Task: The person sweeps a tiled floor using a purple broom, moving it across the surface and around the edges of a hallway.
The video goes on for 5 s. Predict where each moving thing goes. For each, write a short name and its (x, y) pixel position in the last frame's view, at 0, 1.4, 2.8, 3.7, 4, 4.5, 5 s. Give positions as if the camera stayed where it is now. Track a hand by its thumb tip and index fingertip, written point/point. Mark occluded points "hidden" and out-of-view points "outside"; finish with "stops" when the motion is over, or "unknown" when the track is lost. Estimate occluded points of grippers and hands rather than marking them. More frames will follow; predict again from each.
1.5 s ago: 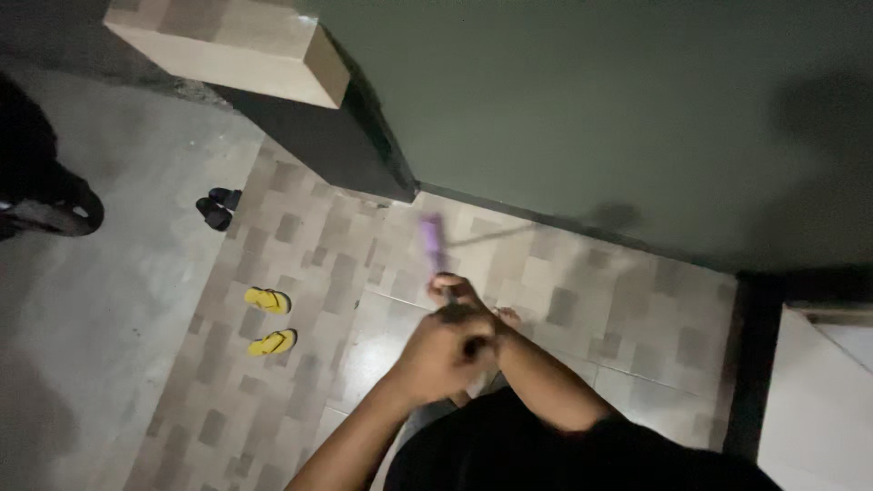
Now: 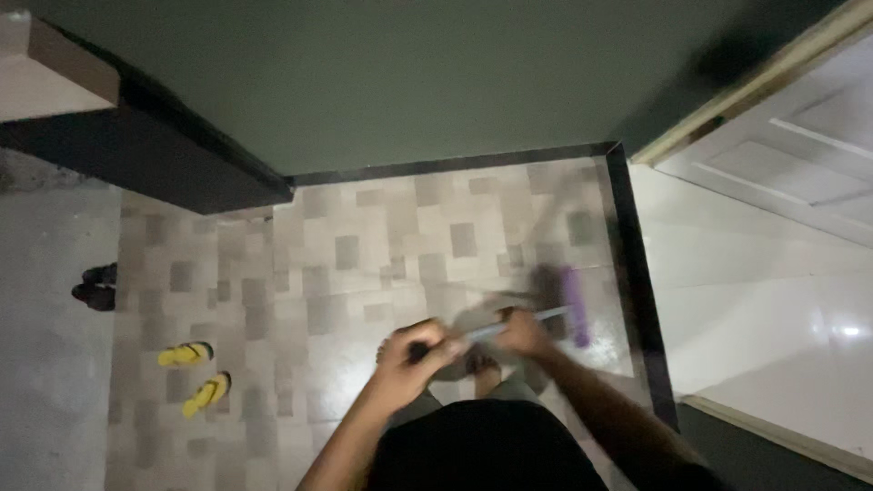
purple broom with gray handle: (574, 308) (540, 327) outside outside outside outside outside
left hand: (455, 348)/(441, 356) (483, 432)/(467, 442) outside outside outside outside outside
right hand: (494, 330)/(499, 320) (484, 361)/(485, 349) outside outside/(467, 489) outside outside outside

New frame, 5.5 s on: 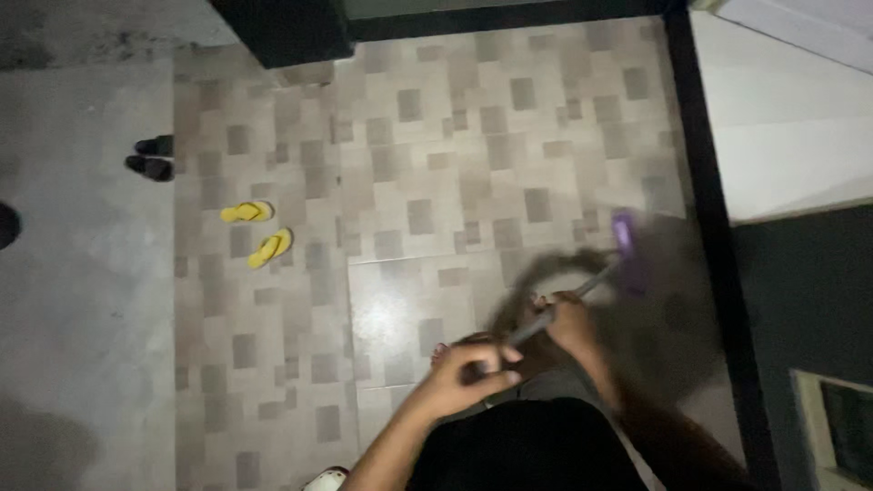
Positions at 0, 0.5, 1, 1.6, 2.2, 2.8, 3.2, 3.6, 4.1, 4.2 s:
purple broom with gray handle: (628, 252) (455, 288) (749, 325) (624, 345) (714, 386) outside (597, 472) (537, 464) outside outside
left hand: (511, 379)/(484, 380) (568, 434)/(531, 432) (703, 454)/(667, 458) outside outside outside outside outside outside outside
right hand: (549, 311)/(543, 299) (449, 347)/(447, 334) (619, 362)/(615, 353) (569, 402)/(568, 396) (600, 408)/(597, 400) outside (526, 474)/(521, 455) (471, 466)/(473, 453) outside (550, 486)/(553, 485)

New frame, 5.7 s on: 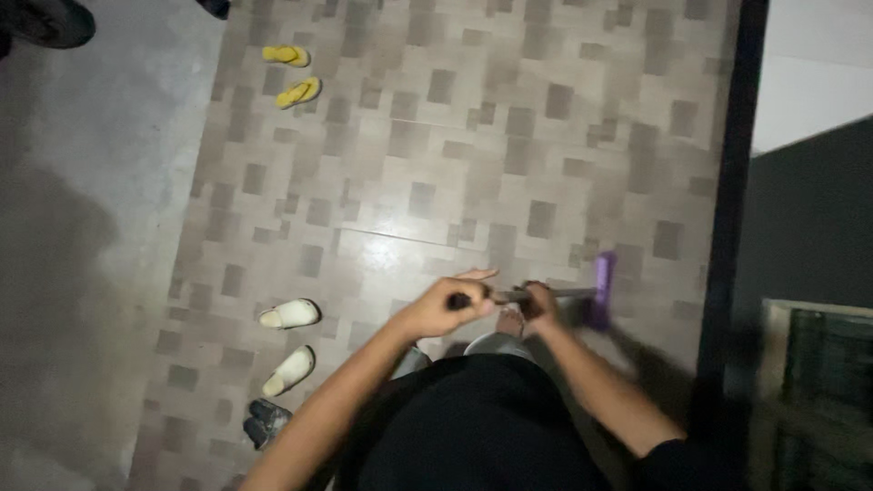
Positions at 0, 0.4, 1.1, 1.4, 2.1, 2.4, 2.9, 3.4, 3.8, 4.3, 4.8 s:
purple broom with gray handle: (603, 291) (294, 230) (355, 271) (225, 297) (685, 392) (547, 358) (708, 415) (416, 393) (444, 395) (195, 408) (389, 484)
left hand: (492, 309)/(471, 317) (320, 364)/(295, 367) (303, 366)/(289, 371) (317, 460)/(302, 456) (613, 467)/(585, 459) outside outside outside outside outside outside
right hand: (520, 294)/(521, 296) (323, 274)/(330, 272) (364, 319)/(367, 315) (285, 348)/(297, 345) (585, 373)/(584, 368) (492, 369)/(499, 374) (582, 392)/(594, 398) (377, 403)/(391, 404) (401, 398)/(406, 398) (244, 435)/(253, 436) (372, 476)/(379, 486)

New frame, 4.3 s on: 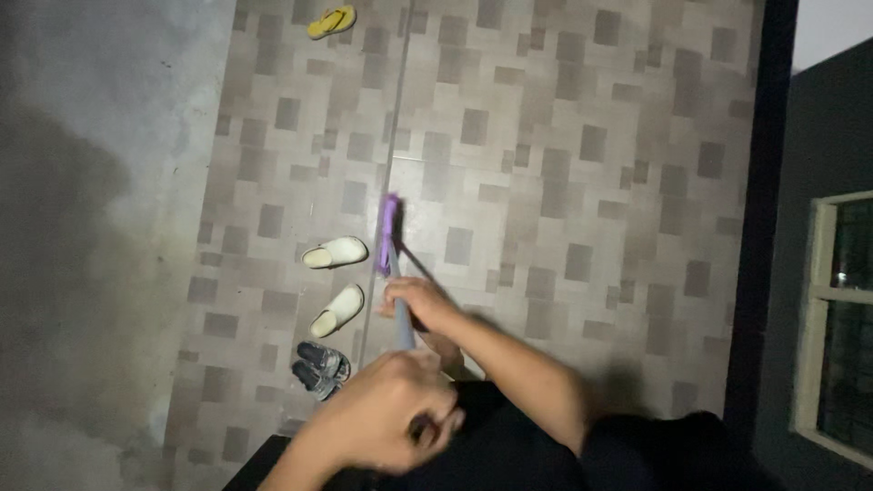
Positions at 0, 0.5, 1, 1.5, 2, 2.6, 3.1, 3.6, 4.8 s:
purple broom with gray handle: (389, 233) (574, 313) (727, 377) (799, 427) (631, 435) (507, 456) (567, 444) (579, 325) (512, 135)
left hand: (452, 429)/(421, 423) (602, 477)/(571, 482) outside outside outside outside outside (623, 452)/(596, 466) (622, 225)/(611, 225)
right hand: (388, 301)/(398, 302) (508, 346)/(517, 354) (608, 401)/(609, 402) (665, 416)/(668, 415) (542, 433)/(548, 434) (471, 437)/(470, 446) (487, 441)/(483, 439) (519, 351)/(520, 353) (490, 224)/(495, 221)

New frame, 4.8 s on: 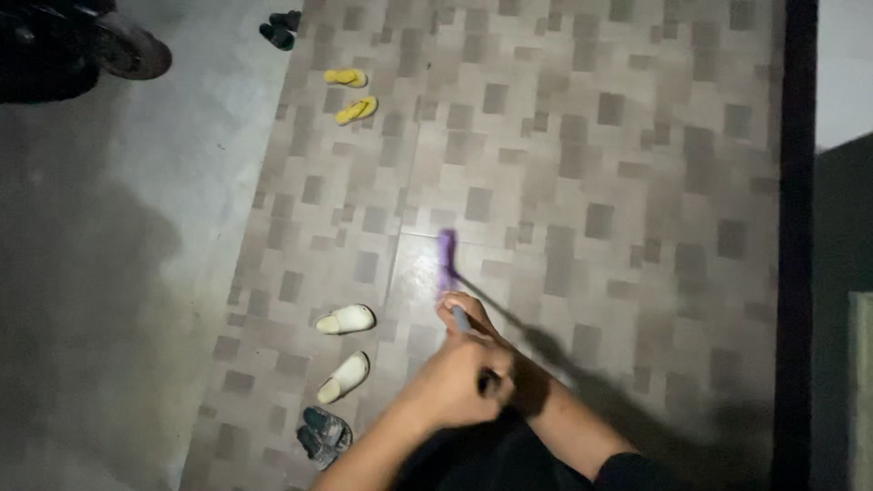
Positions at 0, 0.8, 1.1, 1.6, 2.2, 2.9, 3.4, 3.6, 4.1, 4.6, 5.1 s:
purple broom with gray handle: (446, 265) (619, 180) (512, 94) (708, 65) outside outside outside outside outside outside outside
left hand: (505, 391)/(492, 392) (538, 193)/(514, 199) (561, 127)/(549, 125) (587, 48)/(556, 52) outside outside outside outside outside outside outside
right hand: (445, 332)/(450, 329) (542, 231)/(545, 223) (482, 182)/(482, 176) (585, 149)/(589, 148) (468, 5)/(473, 1) outside outside outside outside outside outside

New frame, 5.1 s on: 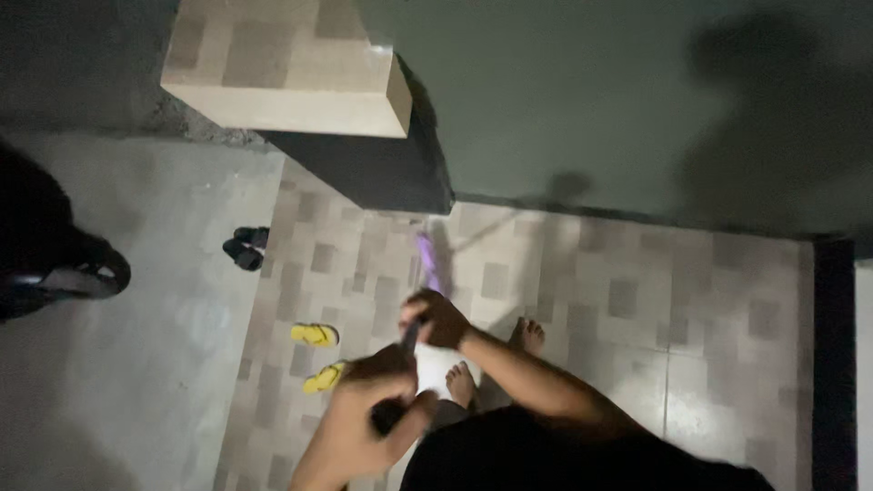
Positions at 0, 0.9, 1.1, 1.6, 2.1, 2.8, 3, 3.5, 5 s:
purple broom with gray handle: (428, 262) (424, 324) (417, 381) (637, 471) outside outside outside outside outside
left hand: (429, 395)/(403, 400) (418, 476)/(396, 479) outside outside outside outside outside outside outside
right hand: (413, 327)/(425, 328) (410, 360)/(416, 358) (403, 419)/(416, 416) (536, 433)/(543, 412) outside outside outside outside outside

